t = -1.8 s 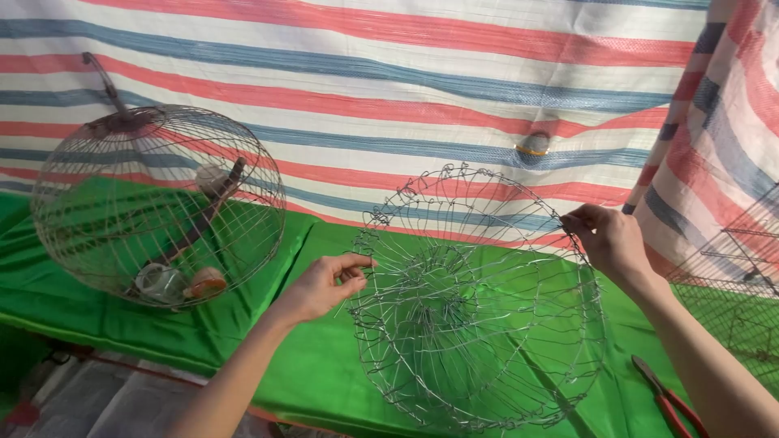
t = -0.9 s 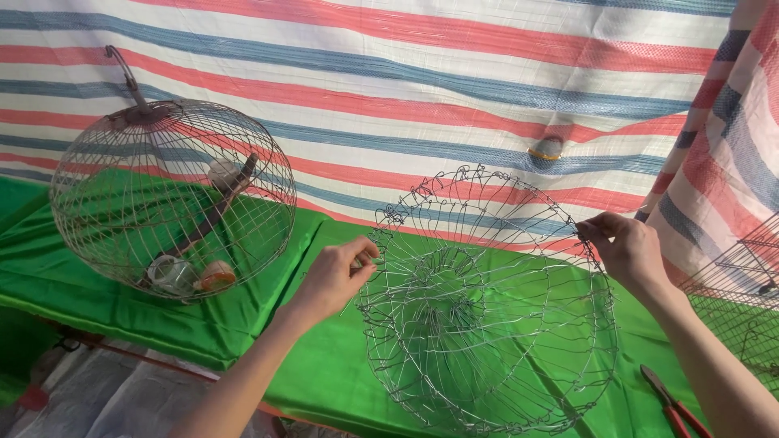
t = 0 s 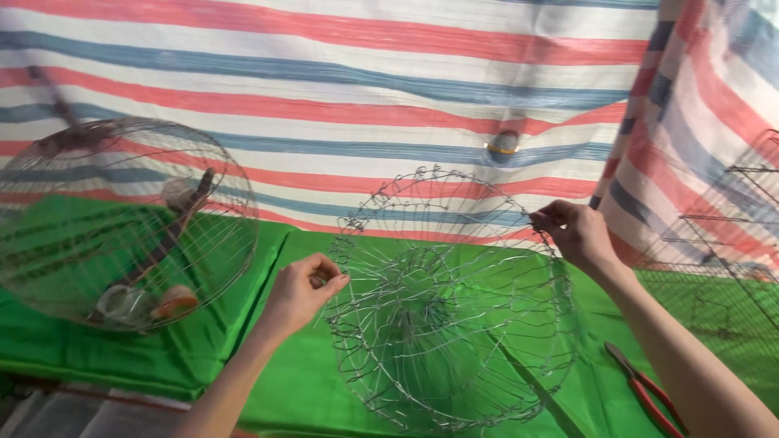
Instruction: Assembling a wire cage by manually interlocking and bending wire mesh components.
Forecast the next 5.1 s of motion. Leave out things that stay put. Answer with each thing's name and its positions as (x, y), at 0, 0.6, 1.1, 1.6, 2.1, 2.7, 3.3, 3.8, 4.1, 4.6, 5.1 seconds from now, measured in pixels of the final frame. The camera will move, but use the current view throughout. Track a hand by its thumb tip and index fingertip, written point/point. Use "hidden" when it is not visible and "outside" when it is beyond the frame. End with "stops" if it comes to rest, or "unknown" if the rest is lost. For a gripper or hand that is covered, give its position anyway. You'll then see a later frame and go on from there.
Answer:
left hand: (344, 285)/(341, 281) (336, 283)/(343, 269) (333, 284)/(341, 268) (333, 285)/(342, 270) (337, 284)/(345, 270) (338, 287)/(346, 270) (341, 283)/(352, 268) (342, 286)/(353, 270) (341, 290)/(354, 270) (340, 289)/(357, 271) (335, 291)/(342, 279)
right hand: (532, 217)/(533, 216) (537, 220)/(527, 213) (535, 210)/(534, 210) (536, 217)/(530, 211) (536, 218)/(530, 215) (516, 219)/(535, 228) (516, 233)/(532, 239) (524, 231)/(532, 241) (532, 230)/(535, 241) (530, 230)/(540, 240) (532, 214)/(548, 238)

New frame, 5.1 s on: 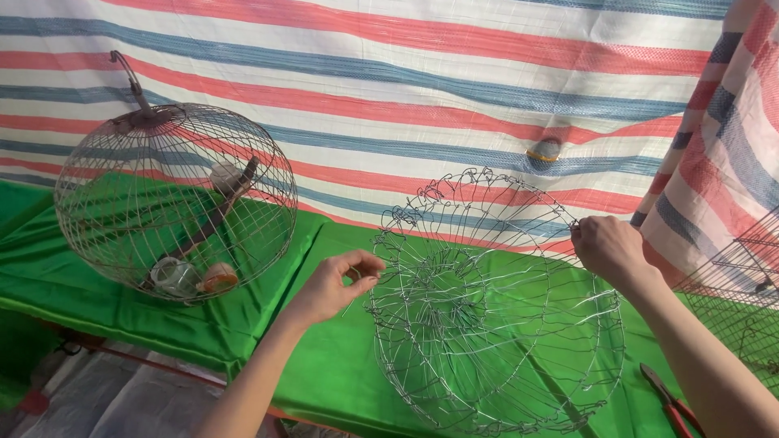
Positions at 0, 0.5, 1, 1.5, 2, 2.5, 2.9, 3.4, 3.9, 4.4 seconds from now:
left hand: (376, 282)/(384, 271) (366, 277)/(365, 266) (363, 284)/(362, 270) (354, 281)/(357, 271) (350, 265)/(347, 257) (380, 274)/(380, 268) (390, 276)/(390, 267) (393, 272)/(393, 265) (388, 275)/(387, 265) (395, 278)/(397, 270)

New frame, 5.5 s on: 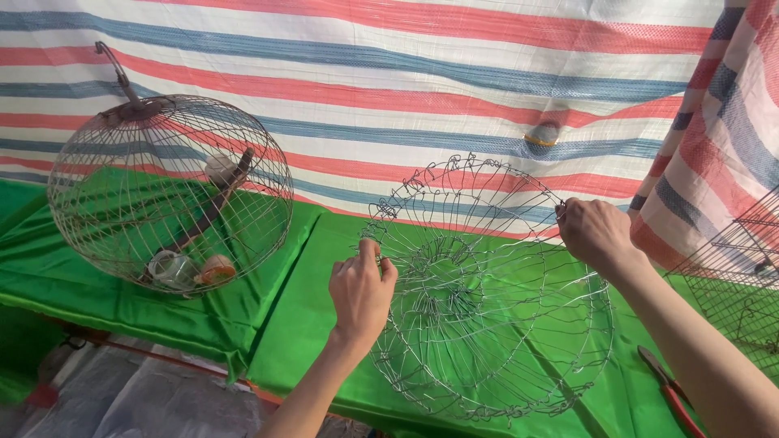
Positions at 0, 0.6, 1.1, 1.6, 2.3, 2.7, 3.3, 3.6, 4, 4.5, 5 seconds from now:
long thin wire strand: hidden hidden hidden (561, 179) (582, 192) (483, 260) (352, 352) (341, 354) (348, 359) (283, 160) (268, 130)
left hand: (383, 260)/(378, 254) (382, 260)/(367, 258) (376, 259)/(366, 256) (377, 255)/(373, 261) (374, 254)/(372, 261) (378, 256)/(375, 260) (375, 274)/(376, 257) (370, 272)/(378, 265) (365, 284)/(373, 270) (352, 245)/(360, 255) (347, 231)/(352, 251)
right hand: (564, 216)/(573, 226) (548, 213)/(574, 203) (559, 194)/(584, 171) (581, 167)/(623, 94) (511, 254)/(473, 251) (394, 252)/(386, 253) (381, 258)/(378, 263) (388, 251)/(385, 255) (410, 244)/(402, 253) (414, 248)/(412, 254) (389, 248)/(415, 254)

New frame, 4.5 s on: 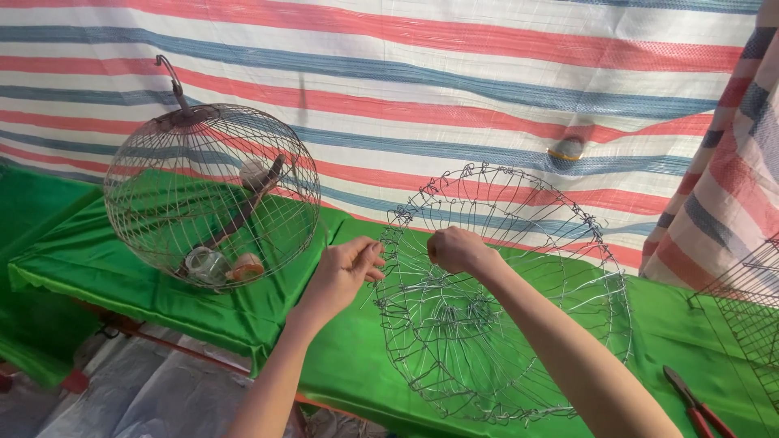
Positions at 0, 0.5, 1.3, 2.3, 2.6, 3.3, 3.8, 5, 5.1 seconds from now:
long thin wire strand: (319, 164) (307, 136) (456, 124) (432, 125) (461, 138) (472, 147) (459, 144) (483, 122) (479, 124)
left hand: (378, 245)/(385, 255) (374, 232)/(378, 252) (395, 227)/(375, 246) (393, 198)/(388, 242) (401, 198)/(389, 245) (391, 239)/(396, 250) (426, 249)/(416, 241) (398, 236)/(405, 234) (393, 240)/(399, 235)
right hand: (435, 254)/(432, 260) (411, 252)/(436, 259) (400, 251)/(437, 243) (415, 242)/(428, 244) (411, 249)/(422, 253) (406, 257)/(411, 233) (406, 267)/(408, 223) (396, 255)/(391, 237) (398, 254)/(389, 238)

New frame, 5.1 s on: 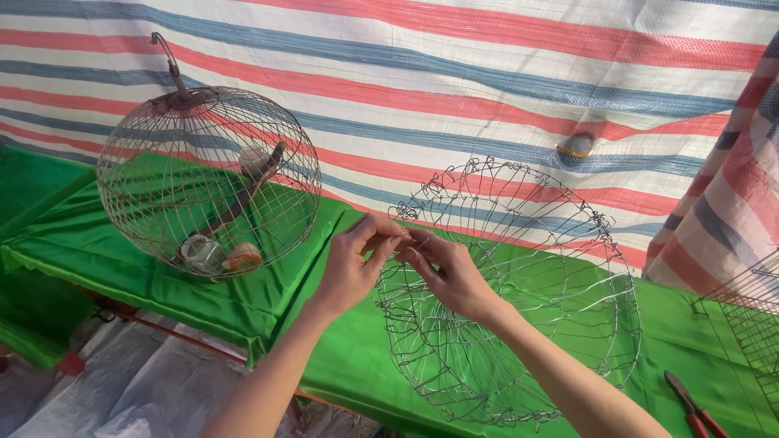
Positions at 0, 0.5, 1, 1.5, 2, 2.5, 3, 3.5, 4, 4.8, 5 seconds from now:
long thin wire strand: (497, 119) (528, 165) (508, 144) (522, 161) (536, 157) (536, 155) (531, 152) (530, 156) (530, 167) (528, 176) (532, 174)
left hand: (400, 238)/(406, 234) (385, 279)/(389, 277) (395, 257)/(390, 270) (404, 231)/(389, 251) (412, 235)/(391, 252) (406, 229)/(395, 252) (397, 228)/(392, 255) (381, 239)/(377, 264) (362, 281)/(376, 285) (367, 277)/(377, 281) (373, 279)/(381, 277)
right hand: (405, 253)/(396, 236) (408, 264)/(398, 242) (407, 262)/(393, 253) (407, 249)/(402, 254) (414, 255)/(413, 252) (408, 251)/(406, 252) (408, 247)/(404, 253) (422, 235)/(407, 246) (424, 238)/(410, 250) stops

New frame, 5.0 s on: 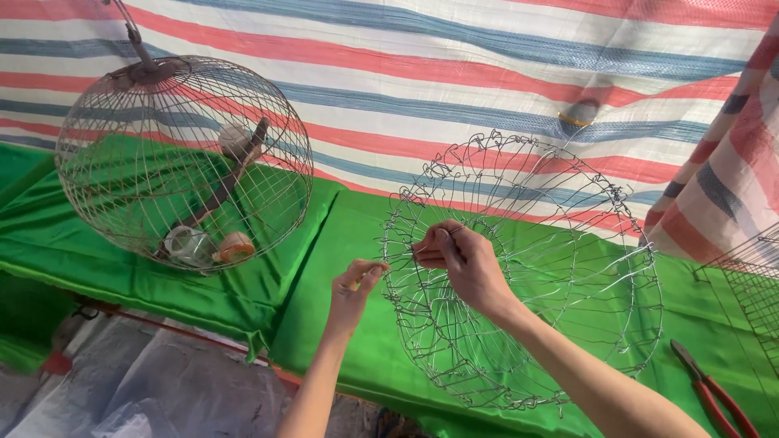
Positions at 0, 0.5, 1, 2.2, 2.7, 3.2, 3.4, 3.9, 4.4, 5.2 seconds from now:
long thin wire strand: (556, 151) (565, 141) (559, 134) (567, 140) (564, 134) (571, 139) (574, 138) (553, 132) stops
left hand: (381, 269)/(389, 267) (386, 272)/(382, 268) (389, 268)/(386, 268) (383, 271)/(384, 272) (377, 256)/(383, 270) (378, 252)/(378, 275) (371, 249)/(379, 276) (380, 251)/(396, 277) (378, 254)/(397, 273) (385, 266)/(405, 269)

